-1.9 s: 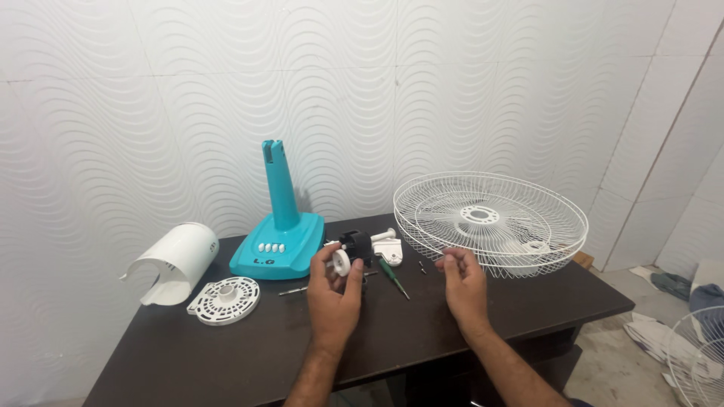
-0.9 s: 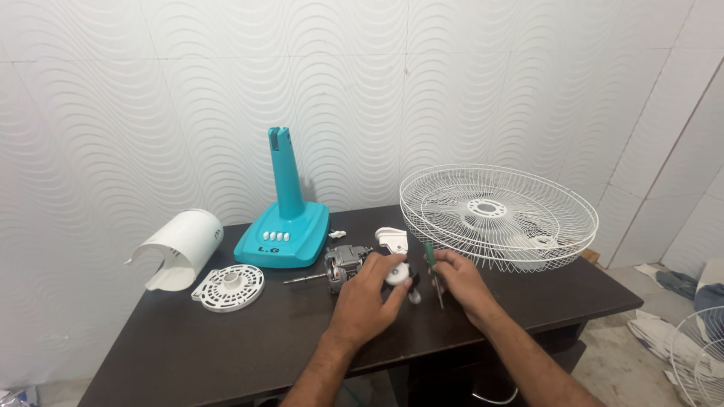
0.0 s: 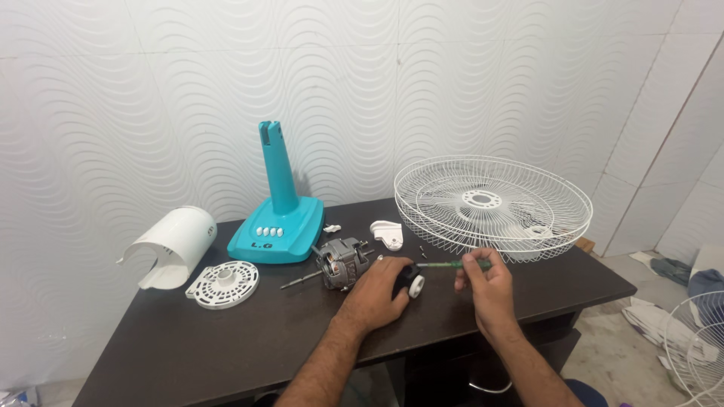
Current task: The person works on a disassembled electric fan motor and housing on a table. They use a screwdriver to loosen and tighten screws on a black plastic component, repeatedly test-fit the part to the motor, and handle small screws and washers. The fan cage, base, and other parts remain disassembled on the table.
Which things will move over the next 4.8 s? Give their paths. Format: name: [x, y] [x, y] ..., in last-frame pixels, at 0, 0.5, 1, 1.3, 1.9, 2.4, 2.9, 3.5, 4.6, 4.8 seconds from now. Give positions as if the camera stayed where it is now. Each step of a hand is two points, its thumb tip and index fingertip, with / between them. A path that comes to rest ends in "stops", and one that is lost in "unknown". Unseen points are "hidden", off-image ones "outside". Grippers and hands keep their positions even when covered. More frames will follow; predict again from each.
black plastic gearbox with white wheel: [405, 279] [402, 271] [399, 267] [398, 265] stops
green-handled screwdriver: [455, 265] [455, 268] [450, 270] [447, 270] [440, 278] [442, 276] [438, 278] [434, 280] [436, 276] [438, 274]
left hand: [407, 292]/[410, 260] [414, 286]/[407, 254] [410, 281]/[401, 248] [409, 281]/[399, 244] [405, 277]/[395, 242] [405, 282]/[397, 246] [404, 284]/[398, 248] [406, 284]/[399, 247] [404, 287]/[411, 256] [404, 285]/[410, 253]
right hand: [466, 258]/[466, 259] [465, 262]/[464, 260] [455, 267]/[456, 265] [454, 268]/[456, 266] [445, 277]/[447, 281] [445, 285]/[446, 275] [440, 282]/[444, 285] [434, 285]/[440, 289] [433, 279]/[443, 283] [431, 280]/[441, 276]

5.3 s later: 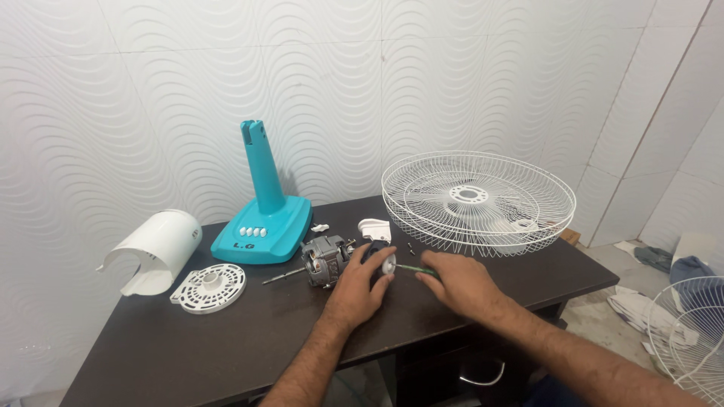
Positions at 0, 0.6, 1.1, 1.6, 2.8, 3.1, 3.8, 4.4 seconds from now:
green-handled screwdriver: [424, 270] [415, 268] [425, 265] [419, 260] [399, 265] [400, 265] [408, 257] [404, 256]
right hand: [415, 273]/[425, 267] [415, 264]/[427, 269] [413, 273]/[425, 258] [420, 262]/[423, 259] [399, 273]/[393, 258] [396, 272]/[395, 261] [400, 258]/[399, 271] [395, 261]/[395, 271]

